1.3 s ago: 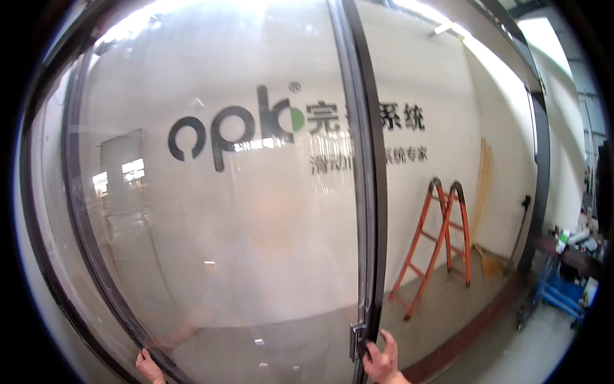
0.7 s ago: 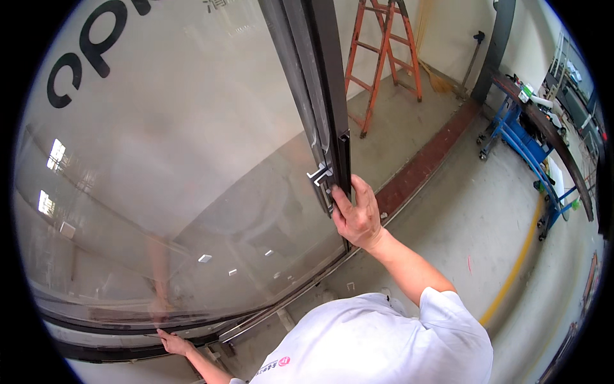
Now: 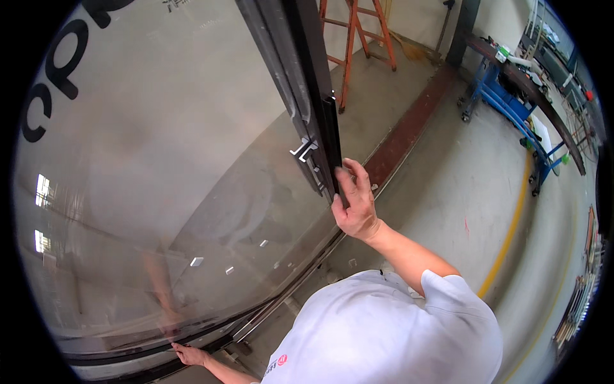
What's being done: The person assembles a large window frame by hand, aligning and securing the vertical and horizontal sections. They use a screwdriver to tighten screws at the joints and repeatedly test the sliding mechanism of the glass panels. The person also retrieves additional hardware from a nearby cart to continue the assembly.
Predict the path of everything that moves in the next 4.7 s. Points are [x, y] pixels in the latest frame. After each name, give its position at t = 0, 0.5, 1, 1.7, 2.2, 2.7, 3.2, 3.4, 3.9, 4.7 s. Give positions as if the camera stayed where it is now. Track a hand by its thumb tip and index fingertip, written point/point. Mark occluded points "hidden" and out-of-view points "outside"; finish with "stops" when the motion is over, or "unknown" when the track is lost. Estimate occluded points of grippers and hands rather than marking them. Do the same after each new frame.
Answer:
dark-framed sliding glass panel: [173, 192] [169, 271] [165, 300] [294, 240] hidden hidden hidden hidden hidden hidden
black-handled screwdriver: hidden [197, 354] [203, 363] [379, 221] [461, 138] [517, 104] [524, 92] [532, 100] [540, 88] [532, 89]
left hand: [172, 345]/[172, 341] [162, 348]/[168, 349] [175, 355]/[185, 355] [386, 219]/[388, 226] [469, 138]/[465, 143] [523, 97]/[523, 102] [523, 78]/[527, 83] [527, 73]/[531, 78] [520, 72]/[521, 76] [536, 120]/[537, 124]
right hand: [342, 195]/[338, 170] [393, 245]/[393, 241] [408, 258]/[409, 256] [509, 176]/[490, 169] [555, 125]/[539, 107] [527, 113]/[527, 115] [531, 98]/[529, 97] [538, 100]/[537, 100] [544, 91]/[544, 92] [524, 84]/[524, 86]

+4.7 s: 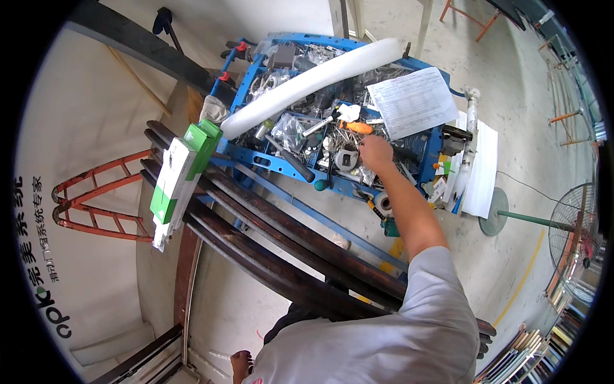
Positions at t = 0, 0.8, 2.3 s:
right hand: [362, 148]/[364, 150] [352, 160]/[355, 145] [352, 150]/[349, 146]

